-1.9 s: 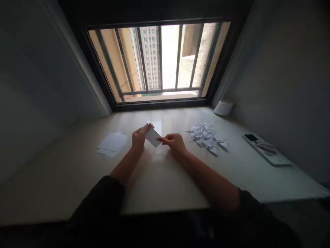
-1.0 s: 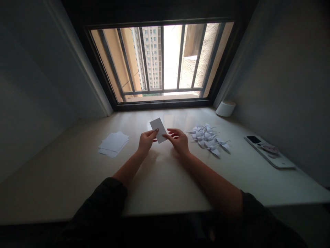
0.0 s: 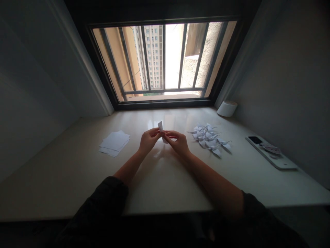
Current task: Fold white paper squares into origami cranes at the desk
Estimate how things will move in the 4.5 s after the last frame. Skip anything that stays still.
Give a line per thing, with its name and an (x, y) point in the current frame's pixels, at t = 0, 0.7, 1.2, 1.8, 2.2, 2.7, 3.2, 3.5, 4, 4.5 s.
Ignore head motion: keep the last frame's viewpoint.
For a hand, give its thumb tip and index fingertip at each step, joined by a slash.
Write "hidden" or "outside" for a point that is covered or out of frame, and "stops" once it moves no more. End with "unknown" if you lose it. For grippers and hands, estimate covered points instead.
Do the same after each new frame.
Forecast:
left hand: (164, 134)/(163, 129) (160, 131)/(160, 134) (155, 130)/(154, 130) (155, 125)/(157, 124) (155, 126)/(154, 127) (159, 132)/(156, 121) (163, 132)/(161, 126) (163, 131)/(163, 126) (163, 132)/(164, 127) (162, 130)/(160, 125)
right hand: (164, 136)/(163, 135) (177, 127)/(175, 130) (174, 131)/(171, 127) (172, 130)/(170, 131) (174, 128)/(173, 130) (177, 127)/(178, 125) (170, 131)/(169, 126) (170, 131)/(170, 125) (170, 132)/(168, 126) (165, 134)/(165, 137)

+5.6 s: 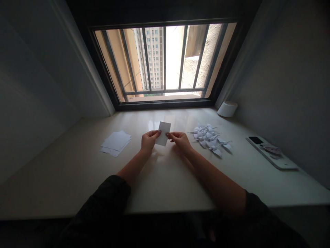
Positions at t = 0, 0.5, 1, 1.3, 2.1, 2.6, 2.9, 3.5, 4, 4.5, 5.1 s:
white origami paper square: (163, 133) (166, 130) (170, 134) (166, 129) (162, 131) (164, 126) (163, 128) (164, 127) (167, 125) stops
left hand: (163, 131)/(162, 132) (167, 135)/(167, 136) (171, 140)/(171, 142) (165, 133)/(164, 134) (159, 128)/(158, 128) (163, 130)/(162, 133) (155, 126)/(154, 129) (154, 126)/(154, 131) (158, 127)/(159, 132) (163, 131)/(163, 133) (162, 131)/(165, 133)

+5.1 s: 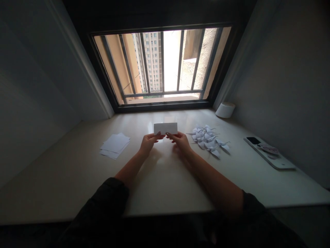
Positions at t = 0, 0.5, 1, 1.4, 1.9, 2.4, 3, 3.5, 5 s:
white origami paper square: (166, 128) (164, 128) (167, 132) (164, 132) (164, 133) (166, 135) (166, 137) (169, 139) (163, 135)
left hand: (161, 133)/(164, 135) (159, 132)/(164, 135) (162, 135)/(164, 138) (159, 132)/(161, 135) (160, 134)/(159, 132) (158, 131)/(158, 137) (159, 133)/(160, 134) (164, 139)/(160, 126) (162, 135)/(161, 130)
right hand: (168, 134)/(168, 135) (173, 130)/(169, 136) (168, 135)/(170, 126) (168, 135)/(170, 134) (169, 132)/(168, 132) unknown

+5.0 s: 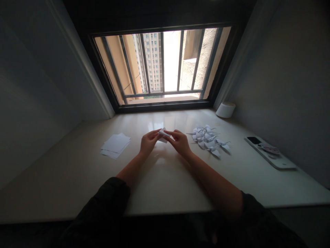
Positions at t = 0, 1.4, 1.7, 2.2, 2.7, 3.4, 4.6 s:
left hand: (162, 135)/(162, 130) (165, 135)/(165, 134) (163, 135)/(165, 135) (165, 137)/(165, 137) stops
right hand: (165, 137)/(165, 131) (169, 132)/(169, 129) (169, 133)/(168, 130) (169, 133)/(169, 129) (167, 136)/(166, 138) (170, 135)/(170, 142) (167, 136)/(168, 138)

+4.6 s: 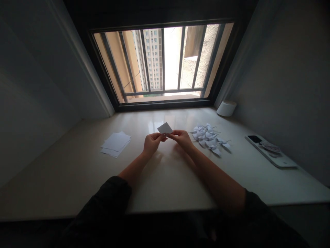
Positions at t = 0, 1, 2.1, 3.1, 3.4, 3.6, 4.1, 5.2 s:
left hand: (166, 134)/(166, 136) (167, 136)/(167, 138) (161, 131)/(164, 135) (163, 133)/(164, 134) (165, 136)/(164, 138) (165, 136)/(164, 139) (162, 131)/(159, 125) (164, 134)/(163, 128)
right hand: (168, 134)/(168, 137) (170, 131)/(171, 137) (166, 137)/(166, 138) (164, 138)/(165, 137) (170, 132)/(174, 128) (170, 132)/(173, 130) (167, 134)/(167, 128) (168, 134)/(167, 130)

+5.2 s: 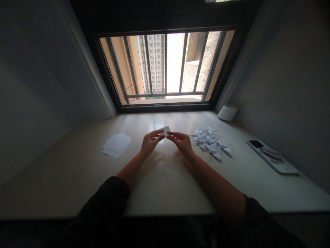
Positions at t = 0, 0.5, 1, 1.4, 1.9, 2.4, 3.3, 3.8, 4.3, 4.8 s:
left hand: (165, 136)/(164, 130) (164, 136)/(163, 130) (167, 138)/(165, 131) (163, 135)/(162, 132) (162, 133)/(161, 132) (162, 133)/(161, 131) (164, 135)/(158, 127) (164, 134)/(162, 130) (164, 135)/(164, 135) (163, 134)/(162, 134)

